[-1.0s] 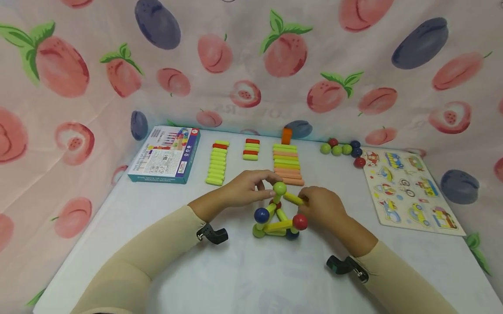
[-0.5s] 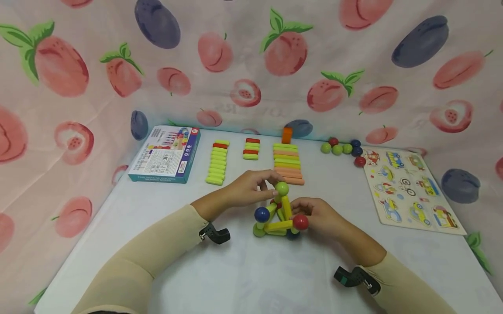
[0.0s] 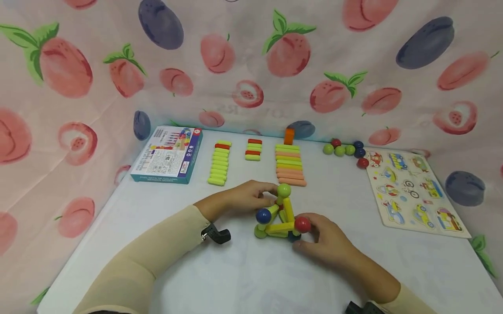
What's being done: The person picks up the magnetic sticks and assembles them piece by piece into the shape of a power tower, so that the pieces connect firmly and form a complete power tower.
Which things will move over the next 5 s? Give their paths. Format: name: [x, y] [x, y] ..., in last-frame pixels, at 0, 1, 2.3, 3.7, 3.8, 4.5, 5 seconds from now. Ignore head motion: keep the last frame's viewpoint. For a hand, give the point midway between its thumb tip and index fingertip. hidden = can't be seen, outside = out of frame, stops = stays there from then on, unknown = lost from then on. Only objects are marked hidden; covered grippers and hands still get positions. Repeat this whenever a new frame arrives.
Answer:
magnetic stick and ball tower: [281, 217] [256, 204] [254, 204] [255, 205] [257, 208] [261, 218] [263, 218]
long yellow magnetic stick: [288, 209] [254, 193] [257, 195] [255, 196] [255, 200] [250, 223] hidden
short lime magnetic stick: [252, 158] [252, 158] [253, 182] [256, 186] [256, 190] [253, 211] [254, 211]
left hand: [279, 197] [240, 199] [251, 182] [241, 204] [240, 213] [240, 220] [252, 192]
right hand: [296, 228] [272, 190] [257, 183] [276, 206] [273, 203] [273, 174] [258, 158]

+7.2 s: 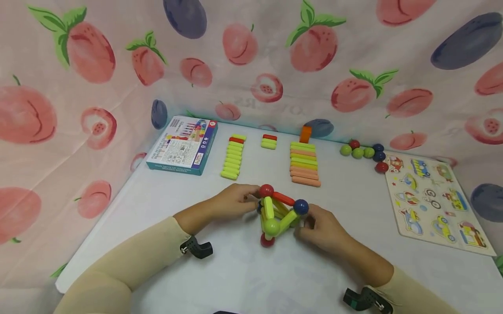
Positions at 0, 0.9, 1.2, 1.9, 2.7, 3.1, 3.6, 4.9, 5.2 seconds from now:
magnetic stick and ball tower: [278, 215] [275, 220] [275, 220] [274, 220] [275, 220] [276, 220] [275, 220] [287, 188] [285, 187]
short lime magnetic stick: [269, 208] [281, 223] [281, 223] [281, 224] [281, 224] [281, 224] [280, 224] [290, 188] [288, 187]
short red magnetic stick: [284, 199] [264, 211] [264, 211] [264, 212] [264, 212] [264, 211] [264, 211] [281, 175] [280, 173]
short lime magnetic stick: [269, 146] [269, 146] [268, 146] [266, 155] [282, 201] [281, 204] [282, 206] [297, 177] [296, 176]
left hand: [264, 198] [257, 235] [264, 187] [270, 191] [270, 191] [270, 191] [265, 200] [269, 146] [270, 144]

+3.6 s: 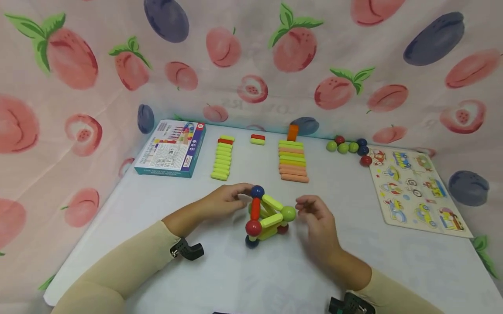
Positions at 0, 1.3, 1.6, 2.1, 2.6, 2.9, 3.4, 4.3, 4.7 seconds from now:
magnetic stick and ball tower: [266, 217] [277, 185] [275, 184] [272, 184] [270, 184] [270, 184] [269, 185] [266, 180] [266, 181]
short lime magnetic stick: [271, 221] [280, 185] [277, 184] [274, 184] [272, 183] [272, 183] [271, 185] [265, 180] [264, 180]
short red magnetic stick: [255, 208] [270, 172] [269, 171] [267, 170] [266, 170] [265, 171] [265, 171] [263, 167] [263, 167]
short lime magnetic stick: [272, 202] [286, 173] [284, 173] [283, 173] [281, 173] [281, 173] [281, 174] [278, 172] [277, 172]
short lime magnetic stick: [257, 141] [257, 141] [259, 144] [267, 137] [277, 149] stops
short red magnetic stick: [258, 137] [258, 137] [258, 137] [258, 137] [258, 137] [258, 137] [260, 137] [249, 161] [251, 161]
left hand: [255, 198] [258, 146] [258, 144] [269, 142] [279, 153] [278, 151] [259, 140] [251, 164] [253, 168]
right hand: [293, 211] [289, 201] [286, 202] [284, 204] [282, 203] [281, 203] [280, 204] [276, 203] [282, 192]

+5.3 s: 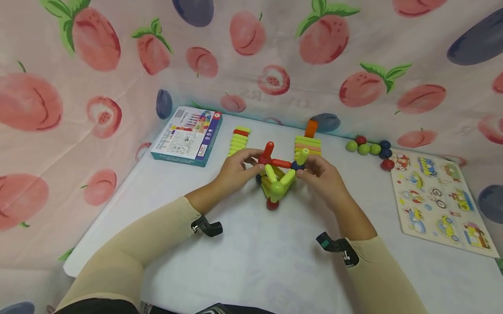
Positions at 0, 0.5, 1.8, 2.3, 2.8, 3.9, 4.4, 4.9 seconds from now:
short red magnetic stick: [281, 163] [293, 169] [290, 174] stops
short lime magnetic stick: [288, 177] [288, 183] [278, 183] [278, 183] [278, 183] [280, 190] stops
short lime magnetic stick: [303, 157] [311, 173] [300, 181] [301, 181] [300, 181] [304, 183] stops
short red magnetic stick: [268, 150] [287, 149] [291, 152] [291, 151] [289, 153] [283, 155] stops
short lime magnetic stick: hidden hidden [263, 166] [263, 166] [263, 166] [263, 179] stops
red magnetic ball: [387, 165] [387, 165] [387, 165] [386, 165] [293, 141] [266, 167] stops
blue magnetic ball: [385, 154] [385, 154] [385, 154] [385, 154] [385, 154] [385, 154] [386, 153] [365, 123]
left hand: [266, 159] [255, 160] [264, 169] [264, 169] [266, 166] [262, 183] [283, 151] [286, 157]
right hand: [300, 166] [305, 180] unknown

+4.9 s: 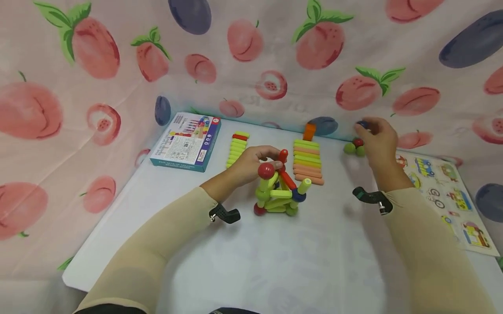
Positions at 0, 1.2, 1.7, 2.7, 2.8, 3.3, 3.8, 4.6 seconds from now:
magnetic stick and ball tower: [278, 191] [279, 190] [282, 194] [301, 216] [301, 216] [302, 214] [301, 213] [289, 205]
short red magnetic stick: [288, 181] [288, 180] [289, 183] [299, 200] [299, 200] [296, 202] [297, 202] [277, 203]
short lime magnetic stick: [281, 194] [280, 193] [285, 198] [315, 208] [315, 208] [314, 209] [314, 208] [292, 195]
short lime magnetic stick: [304, 186] [303, 186] [307, 186] [316, 182] [316, 182] [315, 182] [315, 183] [276, 179]
short red magnetic stick: [283, 158] [282, 159] [278, 162] [285, 203] [285, 203] [285, 203] [284, 203] hidden
short lime magnetic stick: [264, 183] [263, 183] [268, 193] hidden hidden hidden hidden [314, 195]
red magnetic ball: [266, 171] [265, 171] [269, 180] [332, 213] [332, 213] [332, 213] [332, 213] [320, 186]
blue magnetic ball: [362, 126] [286, 147] [283, 150] [289, 190] [289, 190] [287, 189] [288, 190] [286, 206]
green magnetic ball: [361, 151] [361, 150] [358, 152] [338, 160] [332, 164] [323, 170] [322, 171] [278, 166]
left hand: [285, 160] [271, 153] [266, 200] unknown
right hand: [348, 123] [362, 150] [359, 151] [337, 159] [331, 164] [326, 168] [321, 223] [311, 181]

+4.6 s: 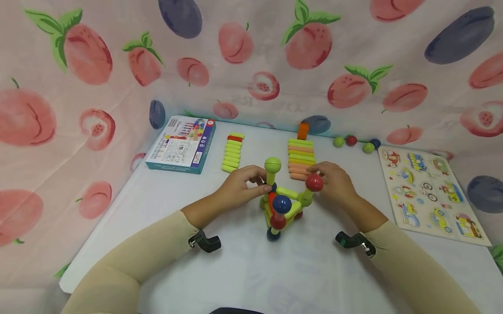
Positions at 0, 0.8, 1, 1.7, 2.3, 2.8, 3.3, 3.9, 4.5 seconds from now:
short lime magnetic stick: [293, 210] [292, 209] [292, 209] [293, 208] [299, 196] stops
short red magnetic stick: [272, 201] [272, 197] [271, 196] [272, 196] [292, 210] [296, 209] stops
short lime magnetic stick: [270, 178] [273, 176] [272, 176] [274, 177] [274, 202] [281, 209] stops
short lime magnetic stick: [309, 193] hidden hidden hidden [293, 176] [288, 175] stops
red magnetic ball: [314, 183] [315, 183] [315, 183] [315, 183] [300, 163] [293, 163] stops
blue magnetic ball: [282, 204] [280, 201] [280, 202] [280, 202] [322, 198] [326, 191] [325, 190] [327, 193] [326, 194]
green magnetic ball: [272, 165] [274, 163] [275, 163] [277, 164] [277, 190] [285, 197] stops
long peach magnetic stick: [300, 177] [300, 170] [294, 177] [292, 183] [286, 184] hidden hidden hidden hidden
long peach magnetic stick: [299, 171] [299, 171] [299, 171] [299, 171] hidden hidden [306, 169] [307, 182] [303, 184]
left hand: [272, 185] [274, 182] [274, 181] [275, 181] [272, 211] [272, 190] [291, 176] [291, 175] [283, 178]
right hand: [306, 180] [299, 173] [295, 180] [308, 177] [289, 180] [298, 171] [307, 179] [305, 183] [315, 201]

